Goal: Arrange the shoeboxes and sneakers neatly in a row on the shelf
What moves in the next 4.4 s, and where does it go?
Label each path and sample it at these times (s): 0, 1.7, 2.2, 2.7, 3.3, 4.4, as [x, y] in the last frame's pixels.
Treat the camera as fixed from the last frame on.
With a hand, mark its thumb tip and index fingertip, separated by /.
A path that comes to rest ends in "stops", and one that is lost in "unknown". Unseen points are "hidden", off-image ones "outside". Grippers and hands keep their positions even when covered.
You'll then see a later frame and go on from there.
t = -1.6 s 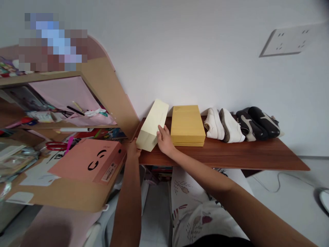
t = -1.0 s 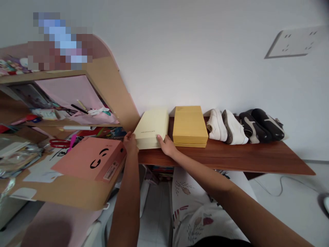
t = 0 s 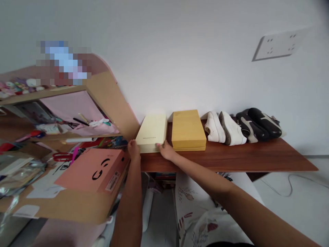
yellow shoebox: [188, 130] [181, 128] [184, 128] [190, 127] [186, 130] [184, 129]
right hand: [157, 144]/[161, 143] [197, 135]/[196, 132] unknown

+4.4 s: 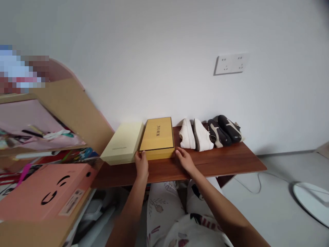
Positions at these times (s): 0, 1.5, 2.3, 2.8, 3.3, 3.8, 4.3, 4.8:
white sneaker: [202, 136] [199, 130] [196, 132] [197, 135] stops
black sneaker with cream stripe: [217, 134] [217, 134] [217, 134] [220, 132] [217, 130] [213, 128] [214, 129] [214, 132]
left hand: [146, 152]/[142, 150] [197, 141]/[193, 139] [190, 145]/[189, 139] [227, 148]/[219, 138] [228, 146]/[223, 139] [223, 142]/[223, 138] [223, 141]/[224, 136] [209, 175]/[209, 178]
right hand: [178, 151]/[176, 149] [199, 146]/[200, 138] [197, 146]/[196, 138] [237, 133]/[242, 132] [234, 138]/[236, 133] [232, 140]/[233, 136] [230, 141]/[229, 135] [216, 161]/[213, 157]

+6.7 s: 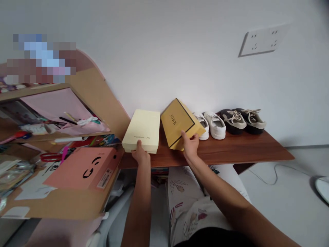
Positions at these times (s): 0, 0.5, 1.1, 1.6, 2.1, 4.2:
cream shoebox: [142, 130] [143, 91] [183, 123] [180, 129] [178, 127] [179, 127]
yellow shoebox: [181, 123] [164, 135] [150, 134] [150, 134] [148, 129] [147, 130]
black sneaker with cream stripe: [232, 121] [232, 121] [232, 121] [232, 121] [232, 121] [242, 113]
black sneaker with cream stripe: [252, 121] [252, 121] [252, 121] [252, 121] [252, 121] [260, 113]
left hand: [140, 141]/[135, 142] [154, 128]/[145, 127] [188, 146]/[189, 146] [174, 152]/[172, 145] [159, 141]/[157, 134] [240, 117]/[238, 117]
right hand: [183, 133]/[189, 134] [150, 156]/[148, 155] [165, 179]/[160, 174] [193, 150]/[190, 145] [182, 141]/[180, 132] [270, 120]/[271, 121]

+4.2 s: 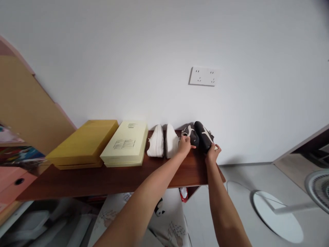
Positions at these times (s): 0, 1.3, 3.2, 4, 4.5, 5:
yellow shoebox: [85, 144] [85, 144] [71, 142] [70, 143] [81, 141] [71, 146]
black sneaker with cream stripe: [190, 135] [186, 140] stops
black sneaker with cream stripe: [205, 137] [197, 140] stops
left hand: [189, 138]/[189, 138] [87, 203]/[96, 202] unknown
right hand: [212, 144]/[214, 144] [192, 169]/[194, 166] [80, 155]/[97, 148] [61, 150]/[85, 145] [80, 151]/[92, 141] [71, 157]/[86, 154]

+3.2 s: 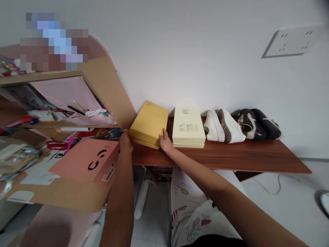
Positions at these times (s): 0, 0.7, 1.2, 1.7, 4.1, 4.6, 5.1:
yellow shoebox: [149, 124] [151, 124] [156, 123] [151, 127] stops
right hand: [159, 134]/[164, 130] [154, 129]/[159, 126] [163, 130]/[165, 123] [157, 135]/[159, 134] [200, 134]/[194, 131] [202, 127]/[203, 119] [213, 138]/[207, 133]

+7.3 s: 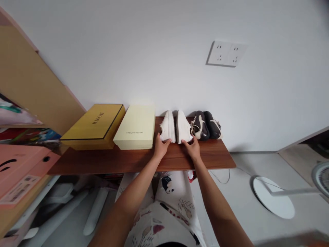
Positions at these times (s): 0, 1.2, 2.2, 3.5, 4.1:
left hand: [172, 140]/[162, 134] [168, 142]/[169, 134] [199, 141]/[195, 130] [204, 140]/[205, 134] [176, 157]/[177, 157]
right hand: [183, 141]/[191, 135] [179, 142]/[179, 136] [216, 131]/[221, 131] [211, 137]/[210, 134] [189, 157]/[186, 155]

